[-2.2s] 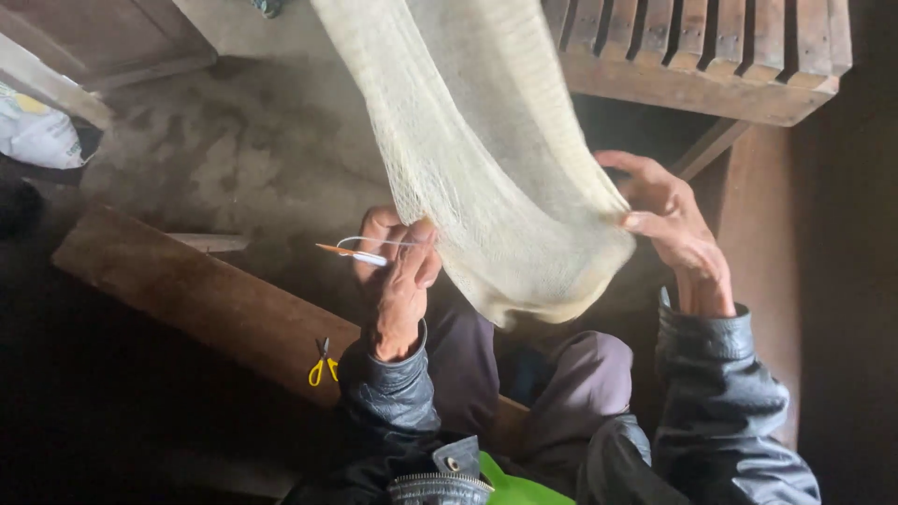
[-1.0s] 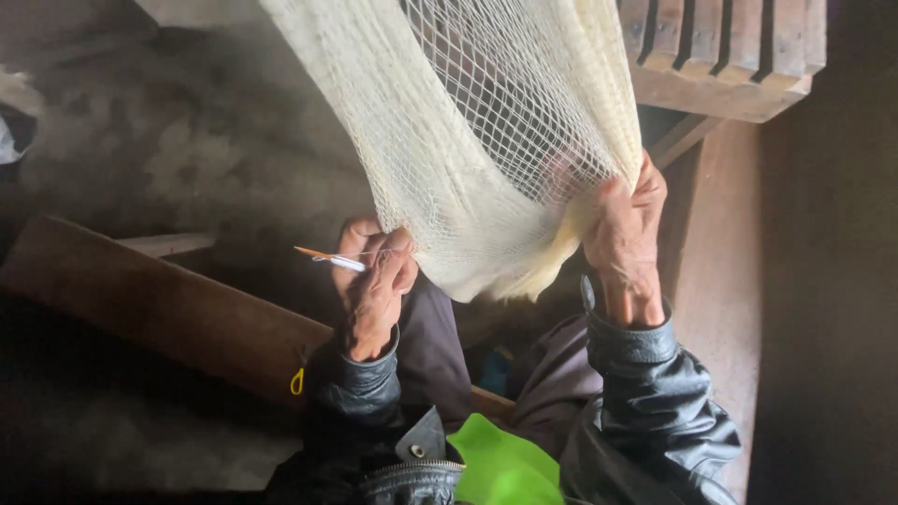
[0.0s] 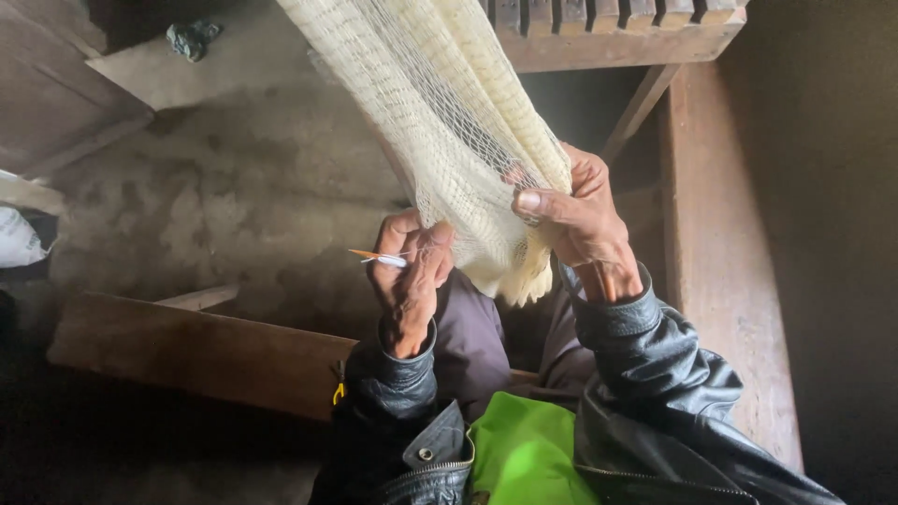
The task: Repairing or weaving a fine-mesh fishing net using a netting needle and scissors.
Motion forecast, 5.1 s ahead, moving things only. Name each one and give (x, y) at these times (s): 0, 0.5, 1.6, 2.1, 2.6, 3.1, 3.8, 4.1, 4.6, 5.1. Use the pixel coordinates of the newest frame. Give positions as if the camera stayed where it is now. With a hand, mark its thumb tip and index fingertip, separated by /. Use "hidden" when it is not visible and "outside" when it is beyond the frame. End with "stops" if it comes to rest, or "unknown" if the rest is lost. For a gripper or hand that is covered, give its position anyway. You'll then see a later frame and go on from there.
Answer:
cream fine-mesh fishing net: (460, 133) (452, 126) (452, 144) (471, 146) (457, 139) (462, 129) (493, 137) (512, 132) (500, 116) (508, 121)
netting needle with white twine: (393, 261) (390, 268) (460, 283) (434, 279) (425, 250) (418, 227) (397, 238) (415, 233) (441, 224) (445, 229)
left hand: (439, 228)/(430, 219) (442, 237)/(432, 230) (485, 214)/(488, 200) (478, 217)/(482, 204) (498, 192)/(484, 191) (466, 181)/(466, 179) (464, 196)/(453, 203) (488, 196)/(473, 199) (519, 191)/(505, 187) (522, 193)/(507, 189)
right hand: (521, 205)/(520, 156) (526, 204)/(538, 197) (504, 216)/(514, 220) (514, 205)/(515, 208) (506, 208)/(500, 196) (535, 191)/(508, 180) (577, 145)/(562, 149) (577, 143)/(571, 139) (563, 154)/(556, 149) (549, 175)/(551, 163)

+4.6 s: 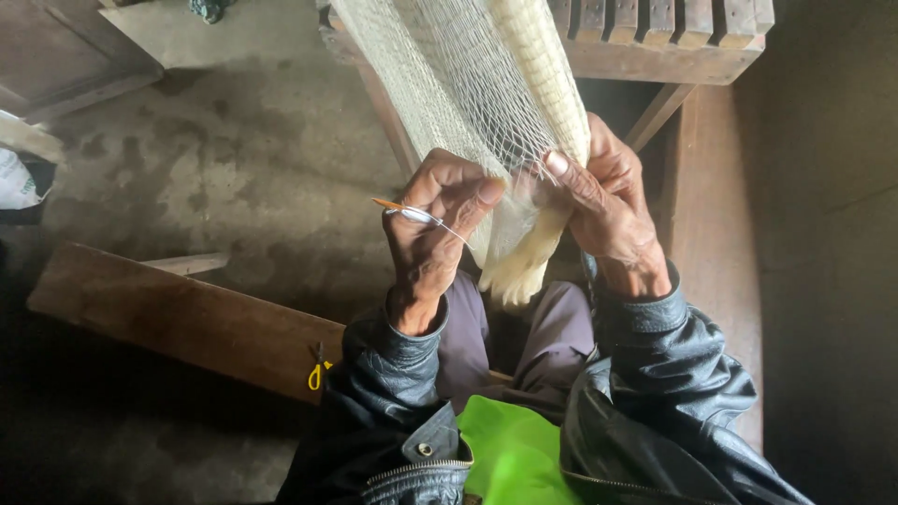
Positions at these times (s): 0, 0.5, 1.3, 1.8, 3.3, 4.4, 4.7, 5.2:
netting needle with white twine: (417, 215) (420, 220) (417, 247) (429, 249) (415, 224) (411, 221) (413, 222) (418, 222)
left hand: (498, 191)/(485, 185) (501, 193)/(487, 187) (508, 220)/(484, 203) (502, 212)/(488, 202) (495, 187)/(484, 165) (491, 189)/(481, 174) (489, 189)/(481, 174) (495, 193)/(485, 178)
right hand: (547, 158)/(541, 152) (528, 178)/(532, 166) (518, 193)/(529, 181) (507, 199)/(537, 209) (509, 186)/(546, 203) (511, 183)/(532, 187) (522, 174)/(535, 179) (522, 182)/(530, 180)

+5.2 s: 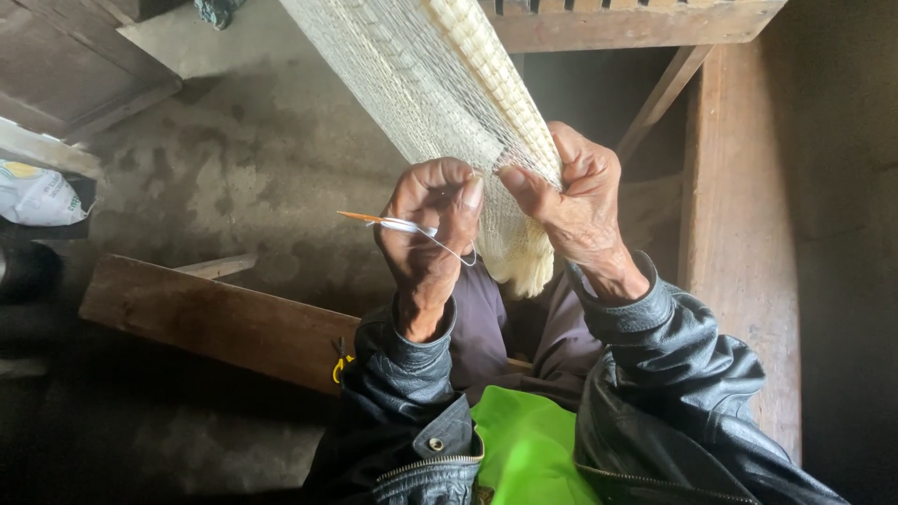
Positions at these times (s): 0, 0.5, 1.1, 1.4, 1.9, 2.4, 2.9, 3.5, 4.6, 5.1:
cream fine-mesh fishing net: (452, 109) (451, 112) (452, 117) (457, 116) (463, 112) (479, 104) (472, 102) (468, 95) (470, 94) (460, 93)
netting needle with white twine: (403, 226) (406, 227) (402, 228) (409, 229) (416, 226) (412, 258) (394, 216) (367, 152) (383, 130) (400, 136)
left hand: (478, 190)/(468, 175) (483, 190)/(471, 175) (480, 190)/(470, 173) (487, 190)/(474, 172) (496, 189)/(484, 173) (463, 215)/(464, 251) (428, 226)/(456, 194) (428, 137)/(438, 126) (438, 115)/(462, 128) (446, 139)/(471, 144)
right hand: (510, 174)/(519, 172) (513, 174)/(527, 180) (506, 187)/(518, 186) (485, 172)/(510, 192) (493, 164)/(509, 178) (540, 140)/(551, 152) (514, 145)/(524, 148) (528, 154)/(532, 154) (524, 165)/(556, 179) (516, 167)/(524, 176)

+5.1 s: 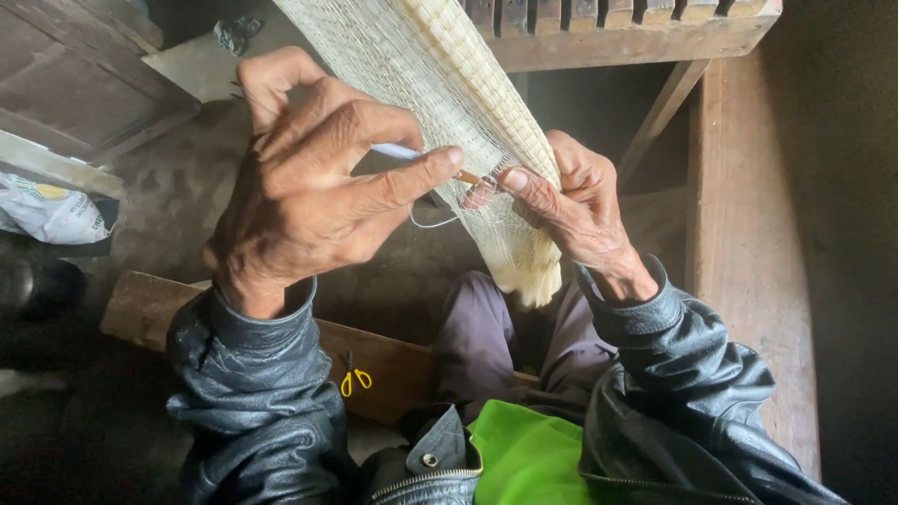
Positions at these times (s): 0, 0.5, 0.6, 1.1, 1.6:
netting needle with white twine: (393, 150) (431, 162) (445, 171) (443, 168) (481, 178)
left hand: (436, 152)/(459, 156) (479, 184)/(496, 156) (488, 179)/(504, 158) (502, 186)/(520, 156) (540, 263)/(555, 249)
right hand: (507, 178)/(516, 187) (515, 183)/(515, 182) (518, 186)/(513, 180) stops

